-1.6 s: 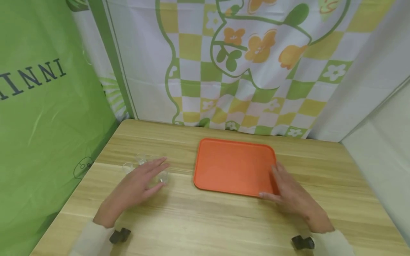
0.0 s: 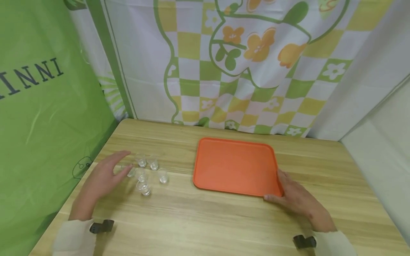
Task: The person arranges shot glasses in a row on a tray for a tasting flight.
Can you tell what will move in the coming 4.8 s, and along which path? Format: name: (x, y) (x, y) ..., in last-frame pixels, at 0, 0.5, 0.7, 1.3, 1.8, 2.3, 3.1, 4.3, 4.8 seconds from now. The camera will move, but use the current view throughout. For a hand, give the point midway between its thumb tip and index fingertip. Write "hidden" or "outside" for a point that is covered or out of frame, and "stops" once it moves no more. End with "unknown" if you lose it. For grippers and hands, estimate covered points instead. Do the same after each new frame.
clear shot glass: (129, 171) (129, 171) (129, 171) (129, 171) (128, 171) (128, 170) (128, 162) (163, 155) (185, 154)
left hand: (135, 159) (134, 160) (134, 161) (135, 164) (136, 165) (135, 165) (136, 157) (171, 152) (192, 153)

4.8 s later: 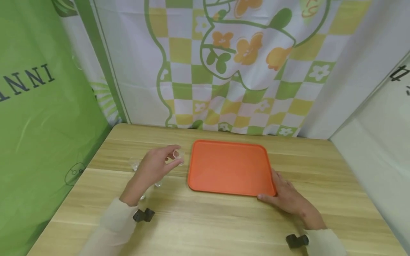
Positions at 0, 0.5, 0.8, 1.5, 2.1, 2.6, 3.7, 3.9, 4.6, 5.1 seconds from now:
clear shot glass: (178, 155) (207, 157) (223, 162) (248, 163) (257, 164) (261, 164) stops
left hand: (186, 154) (214, 159) (231, 162) (255, 160) (264, 162) (267, 161) (269, 159) (267, 160) (258, 158) (245, 163)

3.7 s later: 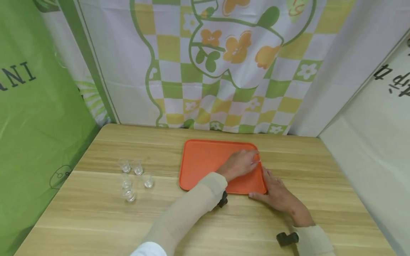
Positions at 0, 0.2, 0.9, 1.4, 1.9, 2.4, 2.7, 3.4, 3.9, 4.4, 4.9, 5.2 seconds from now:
left hand: (260, 158) (258, 158) (249, 156) (236, 162) (219, 169) (196, 170) (181, 165) (142, 156) (131, 154) (130, 158) stops

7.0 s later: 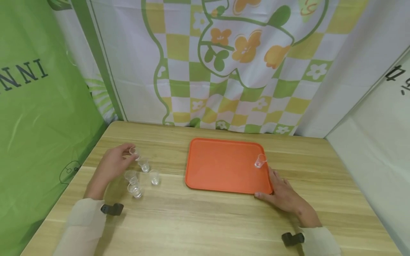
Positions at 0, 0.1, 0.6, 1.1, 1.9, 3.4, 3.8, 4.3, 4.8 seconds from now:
clear shot glass: (135, 154) (137, 152) (147, 146) (166, 149) (195, 153) (236, 157) (243, 157) (247, 158) (249, 158)
left hand: (140, 150) (142, 149) (153, 144) (172, 145) (202, 153) (242, 156) (248, 155) (253, 156) (254, 156)

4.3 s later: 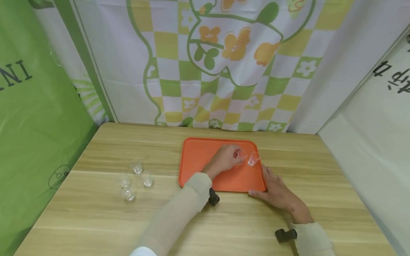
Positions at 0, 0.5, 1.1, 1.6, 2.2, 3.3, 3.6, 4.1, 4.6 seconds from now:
left hand: (246, 155) (247, 155) (248, 155) (249, 155) (248, 153) (233, 156) (228, 157) (217, 164) (199, 172)

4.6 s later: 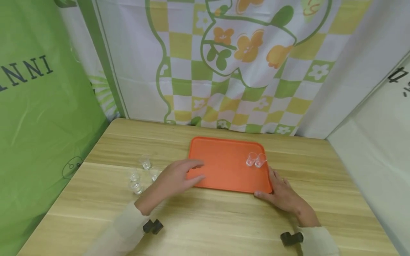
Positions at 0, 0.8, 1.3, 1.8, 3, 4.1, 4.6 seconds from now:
clear shot glass: (134, 176) (134, 176) (134, 176) (134, 176) (132, 174) (130, 169) (132, 162)
left hand: (208, 170) (170, 163) (149, 160) (141, 164) (139, 170) (137, 166) (139, 157)

